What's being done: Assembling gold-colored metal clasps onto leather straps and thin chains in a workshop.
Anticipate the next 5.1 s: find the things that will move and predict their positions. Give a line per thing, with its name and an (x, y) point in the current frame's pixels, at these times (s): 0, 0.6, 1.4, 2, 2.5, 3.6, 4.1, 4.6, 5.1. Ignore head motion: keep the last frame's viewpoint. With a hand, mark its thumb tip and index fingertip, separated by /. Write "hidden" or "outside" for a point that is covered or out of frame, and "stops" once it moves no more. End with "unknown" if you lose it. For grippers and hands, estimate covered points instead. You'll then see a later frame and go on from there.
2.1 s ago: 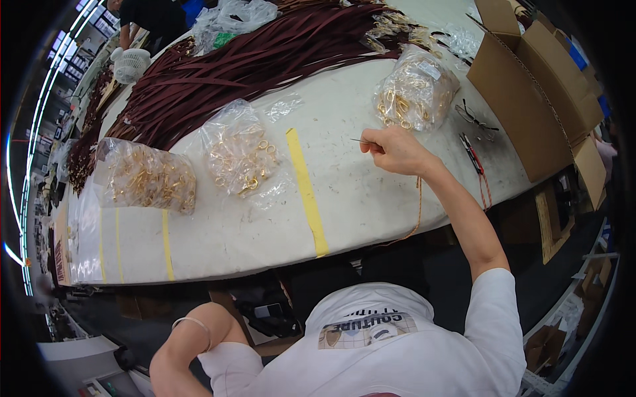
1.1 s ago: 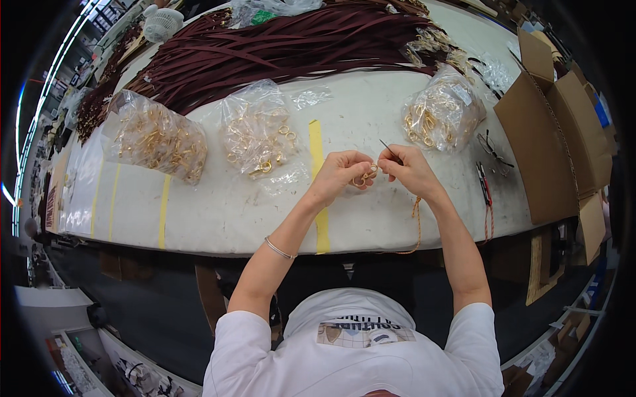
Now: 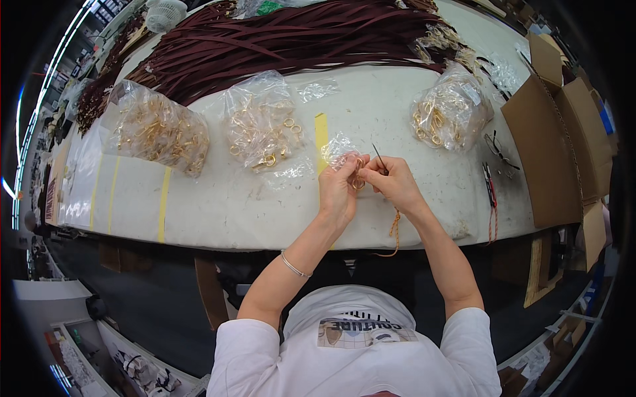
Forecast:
awl with orange cord: (385, 169) (400, 173) (409, 176) (412, 180) (419, 178) hidden (404, 206) hidden hidden
gold swivel clasp: (357, 177) (380, 187) (383, 195) (383, 189) (390, 198) (385, 195) (379, 203) (369, 200) hidden
small clear plastic wrapper: (340, 152) (366, 164) (375, 172) (381, 176) (389, 187) (384, 189) (381, 198) (373, 196) hidden
left hand: (352, 156)/(359, 158) (370, 168)/(380, 165) (377, 182)/(385, 177) (385, 184)/(393, 177) (389, 194)/(389, 178) (386, 195)/(392, 197) (377, 199)/(385, 201) (365, 200)/(374, 203) (289, 162)/(288, 145)
right hand: (361, 172)/(367, 179) (381, 176)/(387, 183) (388, 180)/(390, 185) (390, 182)/(391, 188) (393, 185)/(391, 177) (406, 187)/(390, 172) (394, 198)/(378, 186) (384, 195)/(371, 185) (420, 149)/(422, 142)

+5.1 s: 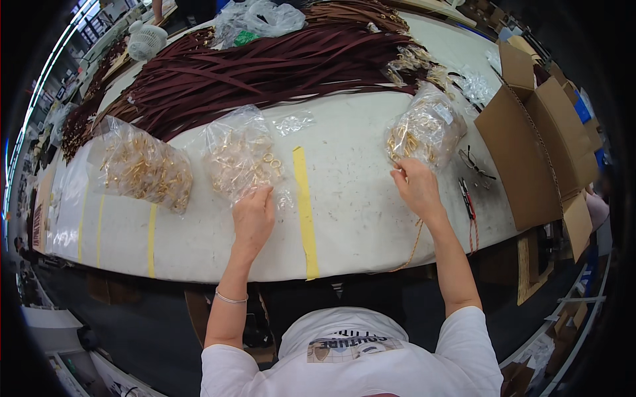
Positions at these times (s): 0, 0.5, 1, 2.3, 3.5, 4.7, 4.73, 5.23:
awl with orange cord: hidden hidden hidden (380, 203) (368, 234) (359, 233) (359, 233) (362, 217)
clear bag of gold clasps: (425, 129) (428, 126) (425, 137) (407, 154) stops
gold swivel clasp: hidden hidden hidden (345, 218) (330, 236) (332, 227) (332, 227) (340, 240)
small clear plastic wrapper: hidden hidden hidden (351, 210) (304, 223) (325, 206) (325, 206) (340, 216)
left hand: (270, 197)/(268, 180) (272, 182)/(267, 164) (365, 181)/(359, 157) (344, 214)/(349, 212) (299, 214)/(309, 214) (330, 224)/(335, 223) (330, 224)/(334, 224) (341, 230)/(343, 236)
right hand: (396, 174)/(397, 167) (391, 143)/(404, 132) (406, 149)/(414, 142) (357, 207)/(355, 205) (344, 238)/(343, 223) (340, 227)/(340, 226) (340, 228)/(339, 226) (338, 219)/(336, 217)

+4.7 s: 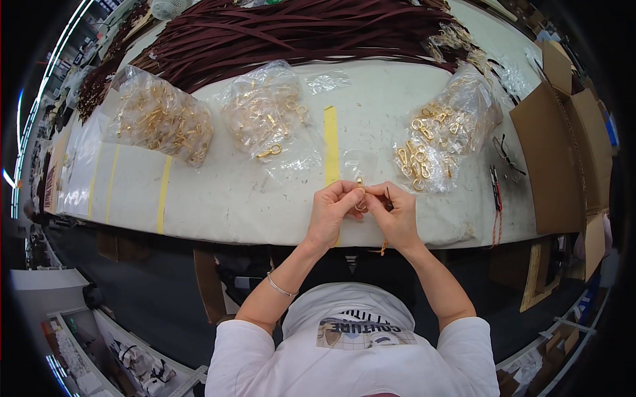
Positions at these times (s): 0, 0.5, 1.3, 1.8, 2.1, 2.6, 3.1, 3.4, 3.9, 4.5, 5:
awl with orange cord: (388, 203) (393, 187) (387, 204) (414, 204) (397, 198) (395, 196) (429, 173) (403, 143) (405, 147) (408, 152) (425, 137)
gold swivel clasp: (360, 194) (366, 208) (369, 200) (355, 198) (371, 201) (370, 213) (296, 158) hidden hidden hidden hidden
gold swivel clasp: hidden hidden hidden hidden hidden hidden hidden hidden (366, 182) (386, 166) (394, 159)
small clear plastic wrapper: (355, 170) (370, 183) (361, 198) (358, 196) (365, 195) (366, 201) (301, 157) hidden hidden hidden hidden
small clear plastic wrapper: hidden hidden hidden hidden hidden hidden hidden hidden (364, 196) (385, 161) (396, 152)
left hand: (358, 190)/(362, 190) (369, 198)/(370, 204) (365, 204)/(369, 203) (358, 203)/(361, 206) (370, 206)/(376, 206) (366, 203)/(377, 209) (290, 168)/(304, 160) (335, 178)/(347, 174) (358, 168)/(371, 168) (370, 175)/(361, 148) (370, 168)/(363, 141)
right hand: (368, 195)/(367, 194) (367, 185)/(365, 183) (379, 202)/(364, 183) (396, 211)/(387, 192) (372, 201)/(367, 186) (374, 203)/(372, 195) (412, 172)/(412, 163) (399, 148)/(407, 143) (378, 197)/(377, 193) (388, 155)/(391, 155) (403, 139)/(406, 139)

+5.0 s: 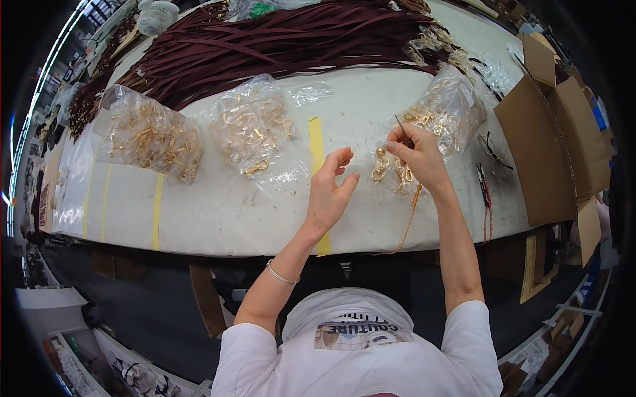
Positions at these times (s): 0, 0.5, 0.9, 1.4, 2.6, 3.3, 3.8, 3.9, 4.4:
awl with orange cord: (408, 142) (402, 153) (405, 155) (385, 173) (391, 156) (397, 187) (389, 203) (389, 204) (384, 212)
gold swivel clasp: (380, 166) (376, 178) (356, 176) (363, 187) (351, 194) (364, 194) (354, 194) stops
small clear plastic wrapper: (381, 159) (377, 169) (370, 166) (357, 181) (345, 156) (314, 193) (319, 190) (319, 190) (315, 194)
left hand: (357, 176)/(348, 150) (356, 175)/(357, 176) (358, 182)/(356, 176) (356, 187)/(346, 164) (331, 168)/(330, 161) (308, 187)/(317, 182) stops
right hand: (388, 145)/(390, 146) (378, 154)/(376, 151) (381, 157)/(373, 145) (361, 174)/(361, 174) (363, 163)/(367, 160) (370, 188)/(367, 182) (366, 193)/(368, 193) (367, 195)/(369, 195) (362, 201)/(365, 201)

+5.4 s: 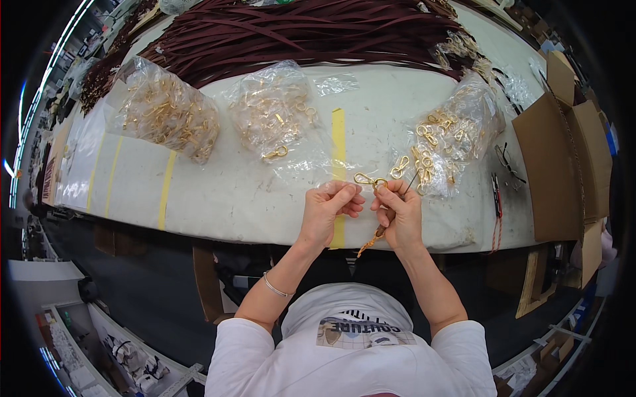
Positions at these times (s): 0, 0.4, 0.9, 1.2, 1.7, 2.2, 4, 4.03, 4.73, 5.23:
awl with orange cord: (393, 211) (390, 212) (387, 209) (383, 213) (389, 188) (391, 197) (408, 205) (403, 203) (394, 208) (389, 211)
gold swivel clasp: (364, 188) (361, 187) (363, 184) (357, 188) (364, 190) (362, 188) (354, 196) (355, 197) (360, 195) (365, 202)
small clear plastic wrapper: (336, 176) (342, 173) (348, 171) (346, 173) (353, 177) (360, 182) (359, 202) (360, 203) (355, 191) (361, 198)
left hand: (350, 188)/(356, 188) (359, 194)/(363, 197) (358, 188)/(362, 184) (351, 187)/(358, 183) (360, 188)/(366, 192) (360, 185)/(363, 184) (352, 197)/(359, 195) (353, 199)/(360, 196) (360, 198)/(365, 203) (360, 203)/(368, 202)

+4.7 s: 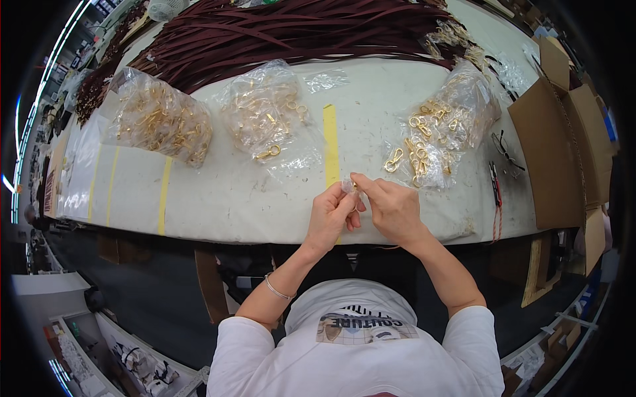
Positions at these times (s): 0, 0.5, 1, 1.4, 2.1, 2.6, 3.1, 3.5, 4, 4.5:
awl with orange cord: (389, 202) (384, 205) (383, 185) (382, 172) (392, 158) (394, 155) (402, 156) (403, 160) (397, 163) (401, 158)
gold swivel clasp: (394, 160) (394, 160) (394, 160) (397, 154) (367, 161) (374, 171) (377, 174) (374, 165) (368, 164) (378, 186)
left hand: (354, 194)/(359, 198) (354, 199)/(363, 198) (346, 195)/(354, 196) (314, 164)/(330, 161) (366, 167)/(368, 165) (371, 167)/(374, 162) (373, 166)/(375, 164) (360, 158)/(367, 164) (362, 156)/(362, 155) (369, 162)/(368, 162)
right hand: (368, 193)/(356, 174) (374, 200)/(356, 185) (369, 196)/(355, 182) (387, 180)/(385, 169) (378, 163)/(374, 160) (377, 155)/(375, 147) (381, 157)/(381, 144) (382, 158)/(381, 159) (377, 162)/(377, 161) (380, 152)/(377, 151)

